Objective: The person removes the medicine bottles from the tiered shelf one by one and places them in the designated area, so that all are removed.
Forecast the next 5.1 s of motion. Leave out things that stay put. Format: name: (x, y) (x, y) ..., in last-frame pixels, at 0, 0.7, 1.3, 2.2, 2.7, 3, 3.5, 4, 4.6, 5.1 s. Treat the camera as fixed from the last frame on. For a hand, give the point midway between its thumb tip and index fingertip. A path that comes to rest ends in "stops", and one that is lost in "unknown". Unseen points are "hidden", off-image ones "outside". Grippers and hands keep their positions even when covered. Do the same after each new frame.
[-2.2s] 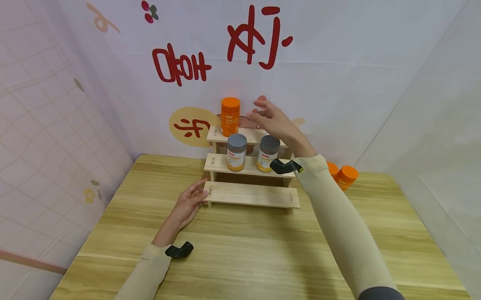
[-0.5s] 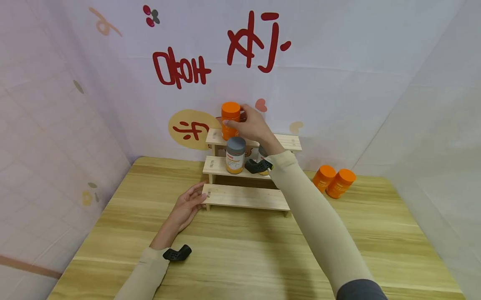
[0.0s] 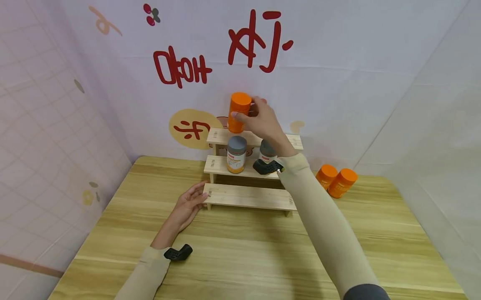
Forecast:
orange medicine bottle: (239, 112) (253, 110) (265, 129) (289, 141) (306, 152) (312, 160) (323, 173) (331, 183) (331, 193) (330, 198)
right hand: (237, 105) (252, 104) (265, 123) (292, 136) (309, 147) (316, 157) (326, 170) (332, 179) (332, 190) (331, 194)

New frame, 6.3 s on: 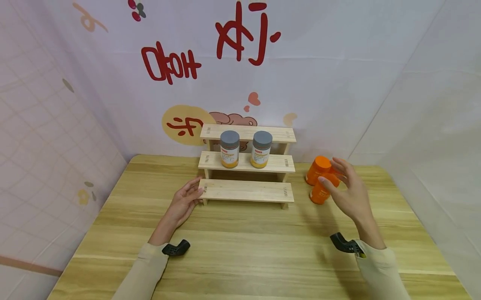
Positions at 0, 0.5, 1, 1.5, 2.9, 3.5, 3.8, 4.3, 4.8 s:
white medicine bottle with gray cap: (261, 149) (261, 149) (261, 149) (260, 150) (286, 156) (313, 156) (325, 158) (345, 161) (361, 171)
right hand: (327, 169) (309, 164) (286, 155) (265, 148) (283, 155) (312, 154) (324, 155) (344, 160) (359, 170)

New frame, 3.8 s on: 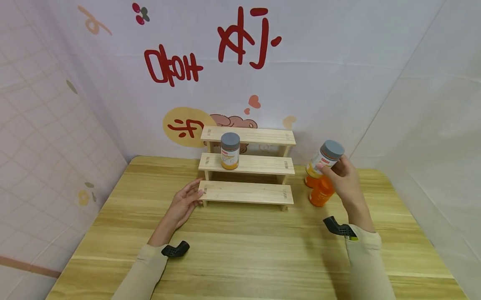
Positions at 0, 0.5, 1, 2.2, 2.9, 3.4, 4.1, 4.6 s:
white medicine bottle with gray cap: (325, 160) (344, 163) (359, 173) (345, 195) stops
right hand: (323, 157) (343, 162) (358, 172) (347, 194) (353, 178) (342, 171) (300, 169) (276, 165)

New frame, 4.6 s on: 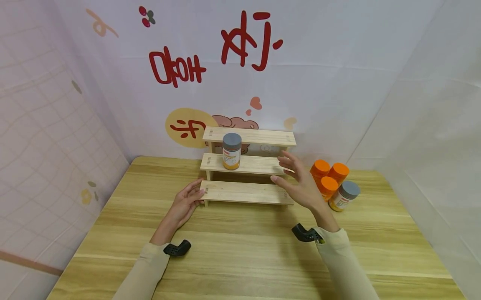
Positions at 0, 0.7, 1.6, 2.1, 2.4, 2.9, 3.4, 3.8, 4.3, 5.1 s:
white medicine bottle with gray cap: (232, 152) (232, 152) (232, 151) (234, 157) (239, 163) (252, 174) (283, 176) (305, 177) (323, 187) (327, 208)
right hand: (278, 165) (249, 155) (228, 151) (228, 157) (233, 163) (247, 174) (280, 174) (304, 174) (323, 185) (327, 205)

